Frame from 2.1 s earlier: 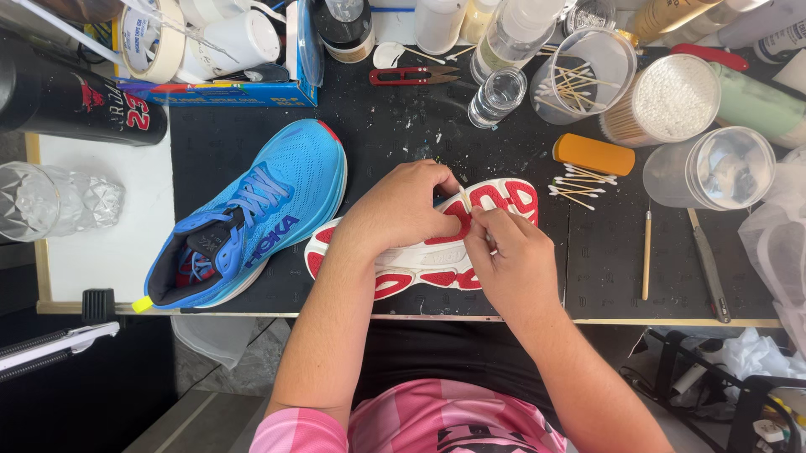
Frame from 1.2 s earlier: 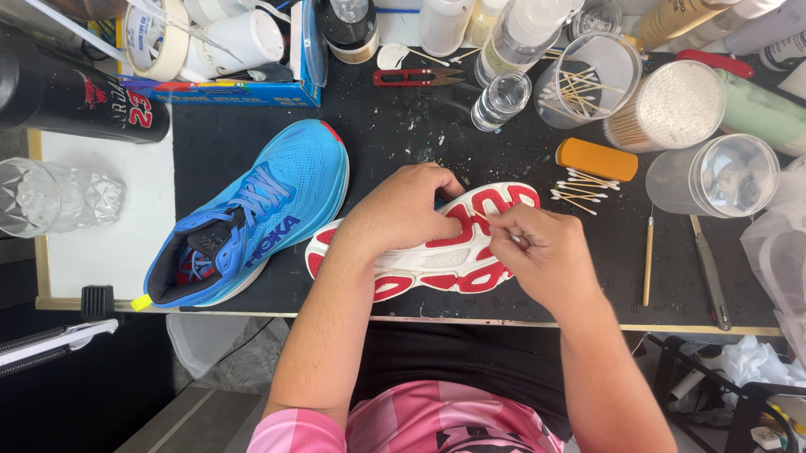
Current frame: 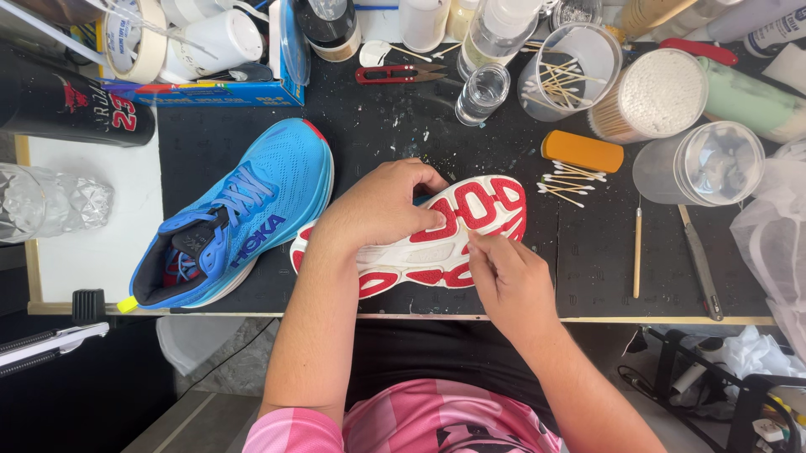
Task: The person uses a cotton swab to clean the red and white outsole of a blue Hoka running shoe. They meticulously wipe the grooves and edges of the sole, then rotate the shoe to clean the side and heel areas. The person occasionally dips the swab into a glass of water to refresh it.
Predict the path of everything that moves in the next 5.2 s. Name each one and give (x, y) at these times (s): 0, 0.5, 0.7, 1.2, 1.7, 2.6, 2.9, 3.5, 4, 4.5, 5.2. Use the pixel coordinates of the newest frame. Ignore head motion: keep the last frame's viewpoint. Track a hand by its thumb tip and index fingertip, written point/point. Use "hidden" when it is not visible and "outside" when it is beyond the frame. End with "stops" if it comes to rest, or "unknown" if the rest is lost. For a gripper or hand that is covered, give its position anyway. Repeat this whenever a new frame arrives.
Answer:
wooden cotton swab: (476, 239) (475, 232) (474, 235) (476, 235) (497, 220) (478, 239) (475, 228) (518, 235) (515, 236) (576, 120) hidden
left hand: (441, 223)/(442, 194) (442, 223)/(440, 191) (443, 226)/(443, 189) (400, 230)/(388, 209) (374, 234)/(394, 203) (385, 222)/(381, 220) (386, 210)/(382, 212) (392, 189)/(387, 196) (416, 206)/(392, 197) (377, 200)/(388, 194) (376, 198)/(391, 187)
right hand: (474, 250)/(474, 238) (475, 243)/(476, 233) (476, 247)/(477, 236) (478, 238)/(479, 229) (499, 225)/(502, 217) (484, 248)/(491, 243) (475, 234)/(481, 229) (515, 238)/(520, 231) (514, 238)/(516, 232) (602, 149)/(590, 143) (579, 212)/(582, 201)

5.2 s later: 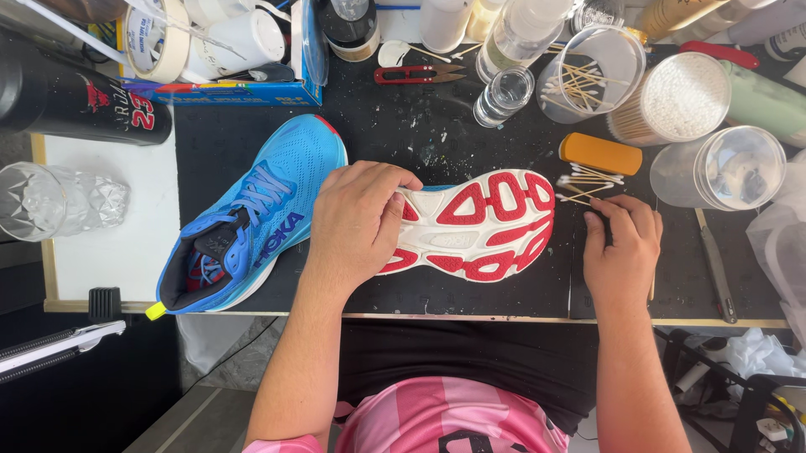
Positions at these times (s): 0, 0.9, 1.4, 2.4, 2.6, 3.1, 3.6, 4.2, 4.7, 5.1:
wooden cotton swab: (582, 201) (611, 198) (571, 83) (545, 88) (581, 171) (552, 214) (538, 221) (526, 236) (519, 244) (541, 230)
left hand: (396, 198)/(410, 188) (434, 219)/(418, 195) (437, 223)/(418, 196) (437, 219)/(421, 193) (440, 209)/(422, 186) stops
right hand: (591, 215)/(595, 204) (614, 213)/(609, 203) (568, 83)/(602, 58) (555, 86)/(564, 87) (619, 158)/(625, 158) (557, 213)/(560, 207) (545, 215)/(548, 210) (533, 228)/(536, 223) (527, 232)/(530, 227) (549, 219)/(555, 214)

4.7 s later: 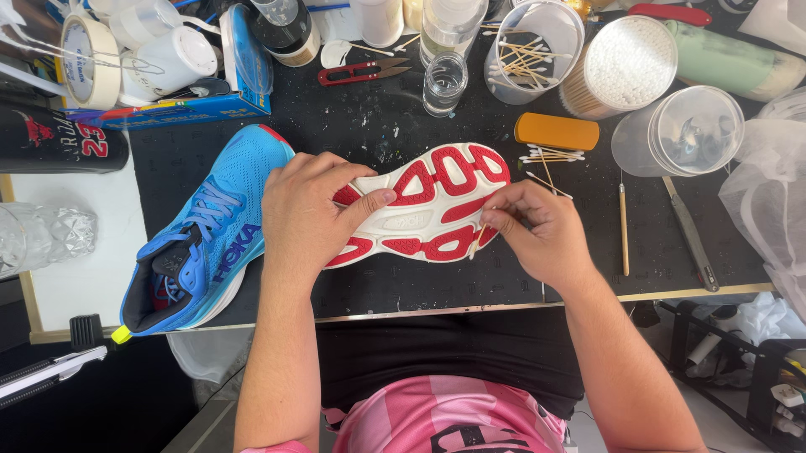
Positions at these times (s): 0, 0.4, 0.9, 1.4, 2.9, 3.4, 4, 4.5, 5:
wooden cotton swab: (482, 229) (501, 212) (522, 112) (460, 70) (443, 231) (431, 243) (427, 251) (432, 241) (382, 238)
left hand: (395, 202)/(370, 182) (394, 200)/(369, 180) (397, 203)/(370, 181) (395, 205)/(368, 183) (398, 206)/(372, 182) (397, 207)/(371, 184) (398, 208)/(371, 184) (371, 183)/(371, 183) (369, 183)/(363, 186)
right hand: (488, 216)/(491, 211) (507, 200)/(512, 194) (559, 107)/(574, 106) (458, 67)/(455, 44) (461, 225)/(443, 227) (461, 228)/(439, 232) (454, 237)/(437, 241) (455, 232)/(438, 238) (403, 219)/(396, 224)

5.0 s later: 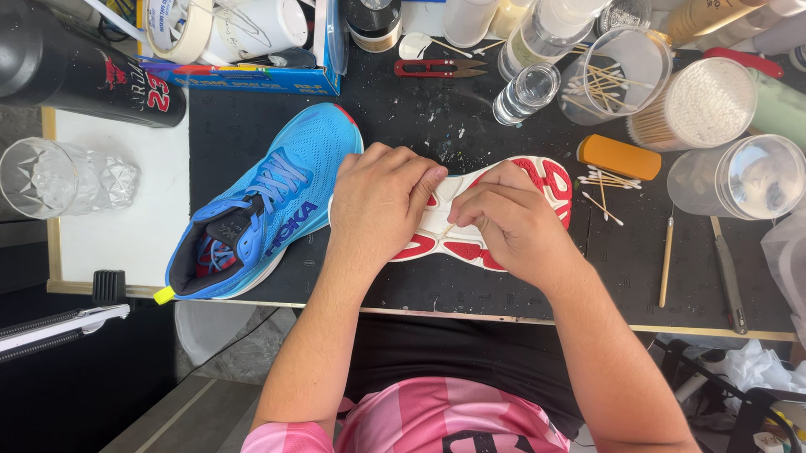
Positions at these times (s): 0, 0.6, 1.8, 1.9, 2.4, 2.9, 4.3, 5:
wooden cotton swab: (447, 232) (449, 226) (545, 83) (549, 81) (458, 228) (449, 227) (460, 244) (413, 242)
left hand: (446, 174)/(434, 177) (446, 173)/(434, 176) (446, 174)/(434, 177) (447, 174)/(433, 175) (448, 173)/(434, 174) (449, 172)/(433, 175) (415, 197)/(412, 177) (414, 189)/(415, 176)
right hand: (470, 217)/(467, 220) (473, 212)/(466, 217) (565, 79)/(557, 79) (570, 76)/(567, 75) (454, 236)/(460, 215) (439, 236)/(453, 220) (465, 246)/(463, 236) (425, 245)/(414, 236)

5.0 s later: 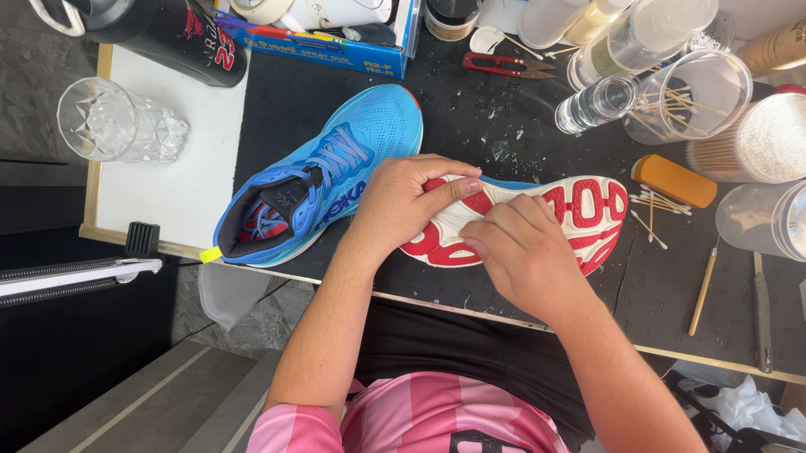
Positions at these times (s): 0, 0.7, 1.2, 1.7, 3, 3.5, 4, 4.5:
wooden cotton swab: (467, 239) (648, 113) (640, 92) (474, 222) (463, 212) (465, 210) (460, 227) (465, 229)
right hand: (479, 244)/(471, 233) (660, 134)/(650, 127) (657, 113)/(648, 95) (482, 226)/(474, 218) (478, 214)/(465, 206) (478, 211)/(466, 203) (484, 224)/(460, 222) (486, 225)/(464, 222)

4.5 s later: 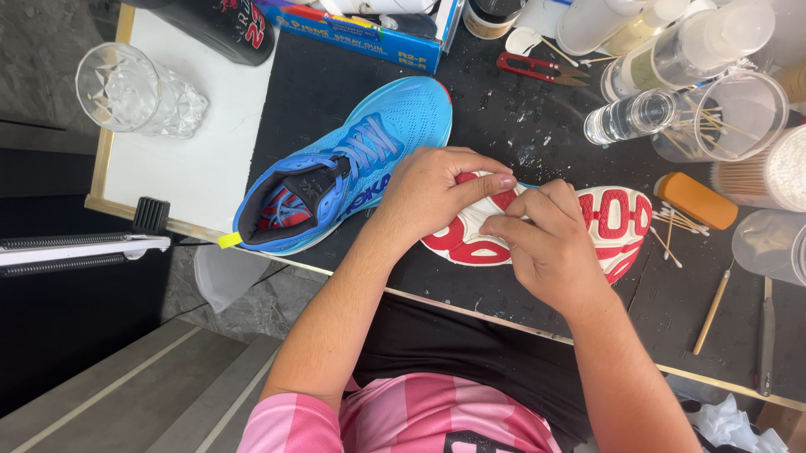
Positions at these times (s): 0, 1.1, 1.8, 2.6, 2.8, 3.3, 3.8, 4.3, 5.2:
blue Hoka shoe with red and white outsole: (524, 224) (524, 223) (527, 225) (525, 232) (525, 234) (525, 233) (528, 234) (532, 247) (553, 256)
wooden cotton swab: (486, 234) (474, 245) (497, 252) (542, 261) (533, 254) (520, 234) (520, 230) (663, 222) (731, 187)
left hand: (510, 184)/(508, 176) (510, 178)/(506, 170) (508, 180)/(506, 172) (498, 169)/(496, 179) (494, 172)/(495, 183) (496, 180)/(494, 185) (495, 174)/(492, 181) (502, 177)/(498, 186) (529, 188)/(525, 194)
right hand: (507, 232)/(487, 227) (496, 246)/(477, 240) (509, 258)/(505, 248) (534, 248)/(543, 243) (529, 246)/(537, 245) (522, 241)/(531, 238) (525, 237)/(530, 231) (679, 221)/(678, 222) (682, 262)/(689, 259)

